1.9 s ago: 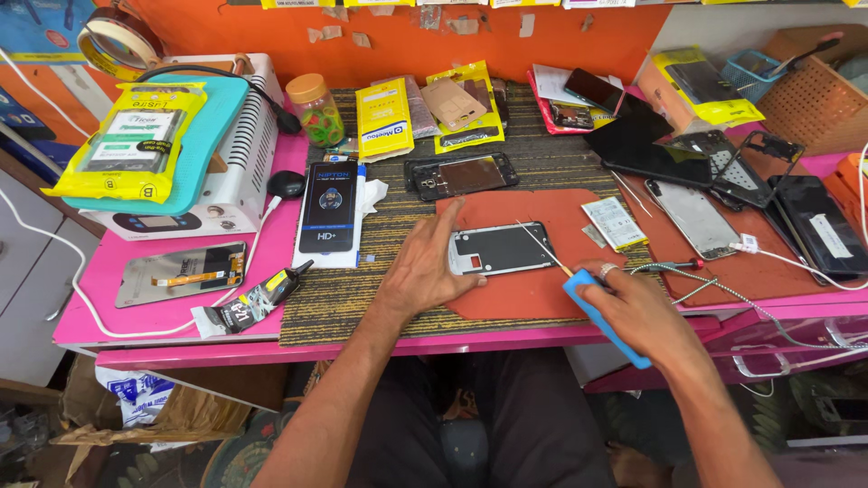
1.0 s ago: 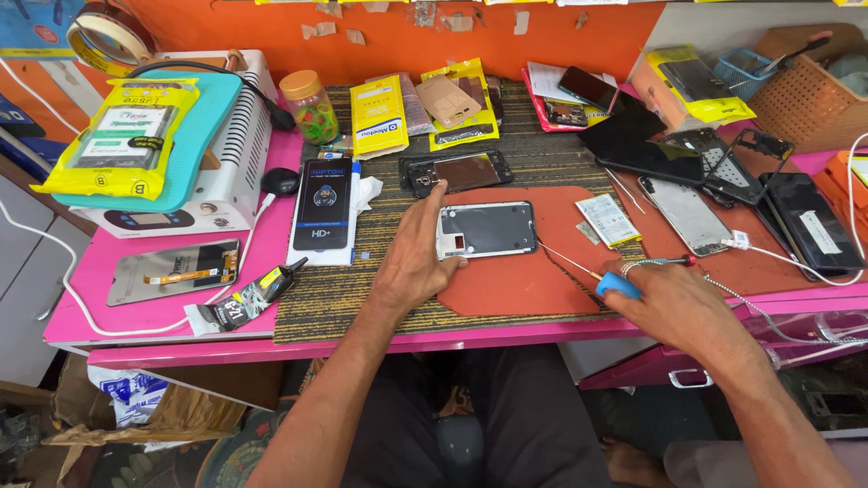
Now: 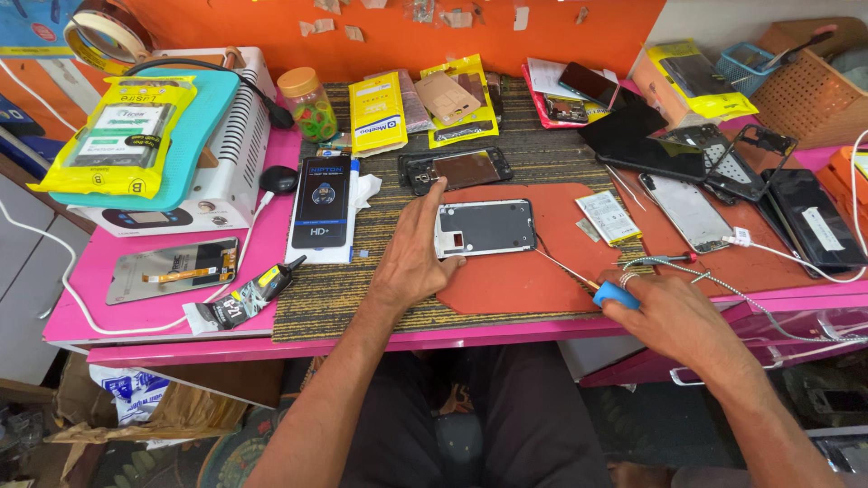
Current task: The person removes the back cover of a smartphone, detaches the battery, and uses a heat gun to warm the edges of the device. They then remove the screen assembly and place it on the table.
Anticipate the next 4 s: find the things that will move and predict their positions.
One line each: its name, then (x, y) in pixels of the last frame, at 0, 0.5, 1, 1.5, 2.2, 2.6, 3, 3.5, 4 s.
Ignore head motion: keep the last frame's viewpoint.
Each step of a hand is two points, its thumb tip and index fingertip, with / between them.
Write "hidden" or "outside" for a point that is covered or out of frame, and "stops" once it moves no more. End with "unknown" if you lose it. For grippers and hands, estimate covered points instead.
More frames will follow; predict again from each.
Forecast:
blue rotary tool with metal rod: (620, 298) (615, 304) (612, 304) (604, 306) (598, 306) (591, 305) (585, 306) (582, 306) (574, 310)
left hand: (463, 263)/(440, 178) (455, 257)/(440, 177) (456, 258)/(439, 178) (457, 258)/(439, 177) (457, 259)/(440, 179) (457, 260)/(439, 177) (458, 261)/(438, 178) (462, 262)/(440, 177) (450, 245)/(443, 205)
right hand: (605, 307)/(607, 281) (600, 308)/(613, 291) (597, 309)/(606, 288) (591, 309)/(597, 285) (583, 312)/(593, 287) (577, 310)/(582, 284) (571, 311)/(575, 281) (570, 312)/(577, 288) (560, 312)/(570, 293)

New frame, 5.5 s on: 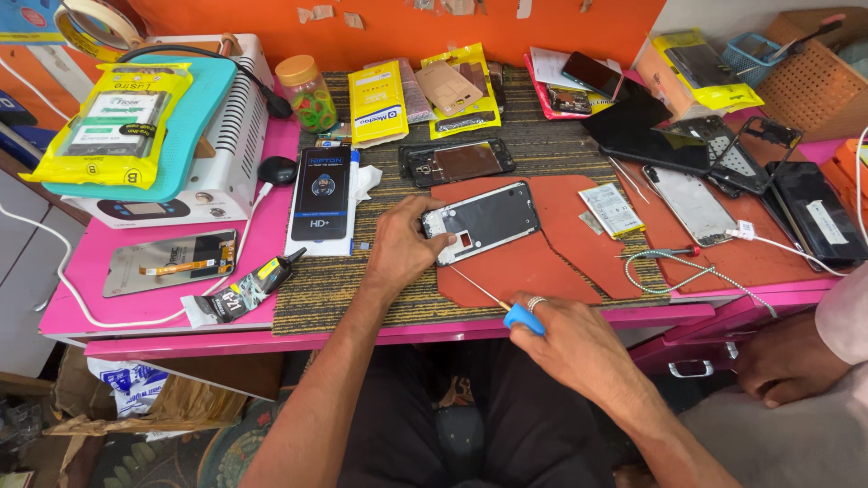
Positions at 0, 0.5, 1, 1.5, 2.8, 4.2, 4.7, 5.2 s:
blue rotary tool with metal rod: (529, 323) (525, 331) (515, 347) (503, 342) (486, 331) (482, 314) (480, 314) (544, 280)
left hand: (453, 240)/(443, 205) (449, 230)/(430, 217) (449, 231)/(424, 226) (449, 230)/(425, 227) (412, 221)/(427, 226) (409, 220)/(430, 227) (409, 222)/(432, 228) (441, 229)/(449, 214)
right hand: (518, 325)/(518, 298) (513, 334)/(511, 306) (506, 348)/(509, 319) (493, 339)/(505, 315) (477, 325)/(486, 304) (473, 308)/(480, 291) (470, 310)/(479, 288) (534, 284)/(537, 254)

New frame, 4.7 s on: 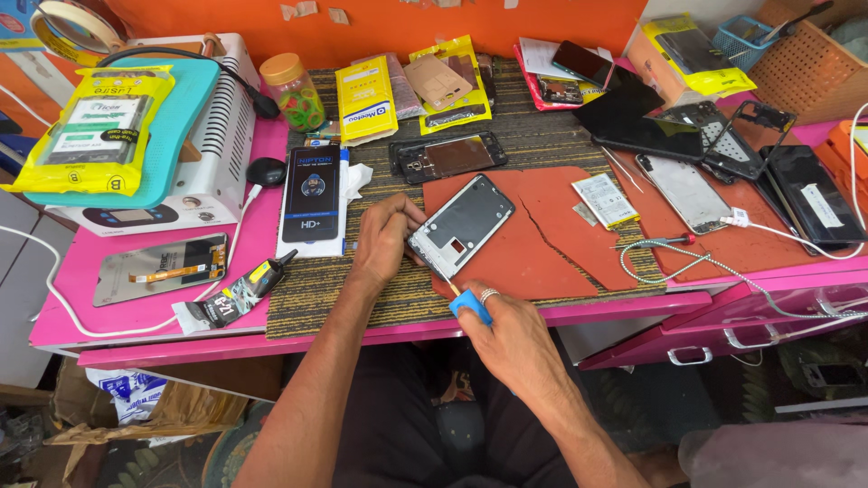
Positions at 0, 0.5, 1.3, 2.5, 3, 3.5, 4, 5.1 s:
black and silver phone frame: (461, 226) (477, 224) (487, 229) stops
blue rotary tool with metal rod: (473, 310) (538, 274) (549, 215) (534, 215) (544, 214) (555, 215) (562, 216) (578, 217)
left hand: (400, 219)/(423, 224) (433, 224)/(440, 209) (457, 263)/(420, 158) stops
right hand: (464, 306)/(472, 284) (527, 278)/(530, 247) (544, 226)/(525, 200) (530, 225)/(508, 198) (535, 219)/(511, 201) (555, 207)/(527, 196) (562, 212)/(533, 197) (578, 230)/(558, 207)

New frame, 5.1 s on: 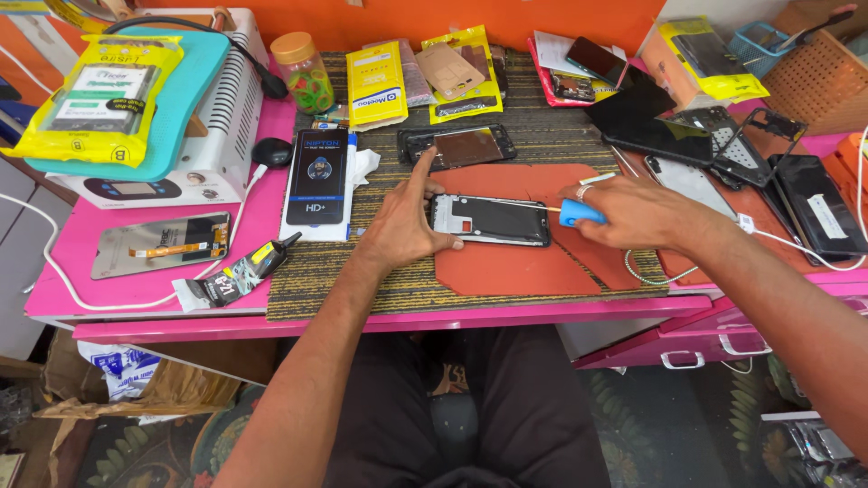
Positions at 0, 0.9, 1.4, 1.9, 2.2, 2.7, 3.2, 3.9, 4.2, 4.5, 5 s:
blue rotary tool with metal rod: (586, 214) (592, 202) (610, 200) (635, 204) (642, 212) (643, 219) (647, 225) (646, 220) (644, 216) (642, 213) (636, 204)
left hand: (462, 252)/(429, 146) (458, 251)/(455, 212) stops
right hand: (585, 227)/(566, 204) (595, 214)/(570, 189) (610, 211)/(584, 176) (636, 216)/(610, 182) (643, 223)/(620, 194) (641, 229)/(619, 201) (645, 235)/(622, 207) (645, 230)/(624, 204) (642, 226)/(619, 198) (642, 222)/(616, 193) (640, 216)/(610, 186)

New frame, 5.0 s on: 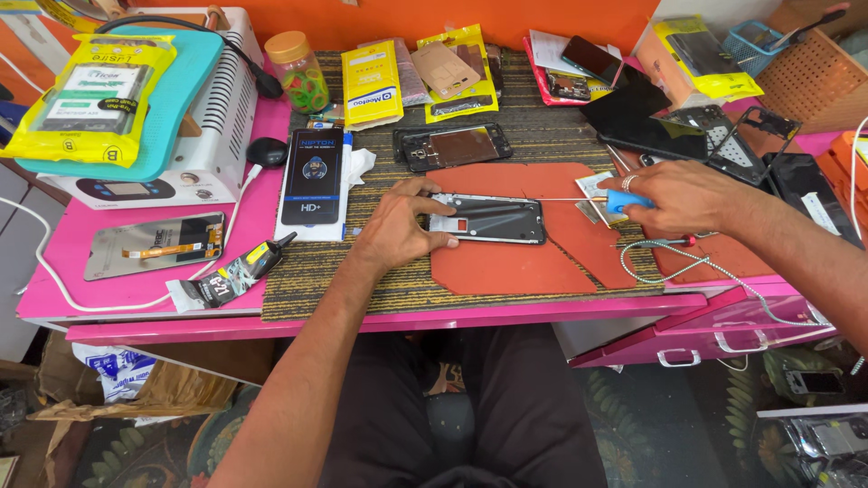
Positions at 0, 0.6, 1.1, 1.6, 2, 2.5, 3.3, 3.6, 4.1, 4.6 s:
black and silver phone frame: (487, 220) (484, 211) (482, 210) (460, 240) (459, 240) (459, 239) (458, 241) (458, 240) (457, 240) (458, 233)
blue rotary tool with metal rod: (631, 202) (628, 209) (623, 195) (585, 221) (584, 226) (585, 225) (584, 224) (582, 222) (581, 221) (581, 235)
left hand: (453, 250)/(451, 212) (427, 192)/(417, 171) (453, 166)/(452, 153) (461, 184)/(468, 182) (461, 184)/(467, 182) (461, 182)/(469, 182) (460, 182)/(468, 183) (459, 183)/(469, 183) (459, 184)/(469, 184) (456, 174)/(467, 177)
right hand: (634, 214)/(605, 184) (626, 219)/(602, 190) (622, 207)/(603, 170) (584, 229)/(569, 195) (585, 237)/(568, 204) (584, 235)/(568, 201) (583, 234)/(568, 202) (583, 232)/(568, 201) (581, 229)/(567, 197) (582, 246)/(565, 212)

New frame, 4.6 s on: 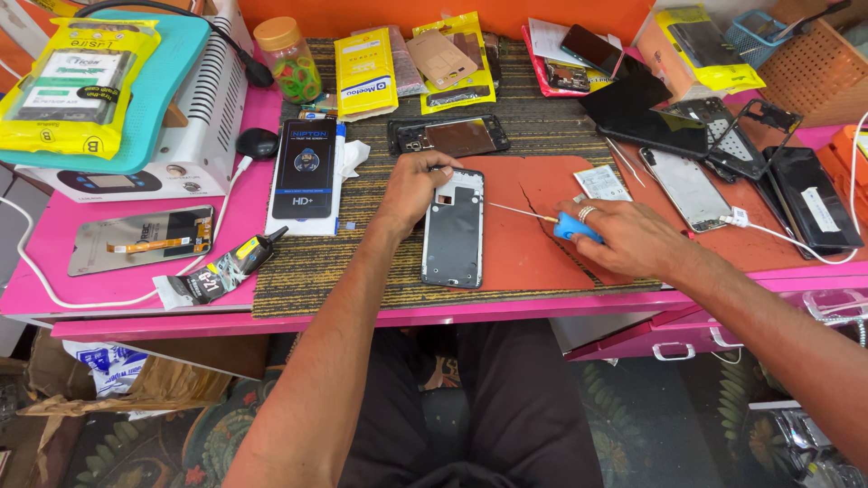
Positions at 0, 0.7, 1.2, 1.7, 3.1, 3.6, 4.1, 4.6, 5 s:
black and silver phone frame: (453, 228) (451, 226) (451, 225) (464, 218) (483, 209) (480, 211) (476, 218) (470, 227) (470, 226)
blue rotary tool with metal rod: (579, 230) (582, 257) (580, 248) (568, 242) (561, 230) (557, 228) stops
left hand: (452, 167)/(462, 170) (449, 165)/(461, 167) (450, 166)/(462, 167) (444, 164)/(453, 161) (440, 167)/(445, 159) (440, 168)/(447, 160) (442, 172)/(450, 163) stops
right hand: (580, 242)/(562, 207) (582, 271)/(560, 230) (580, 262)/(559, 222) (568, 251)/(560, 223) (553, 233)/(557, 216) stops

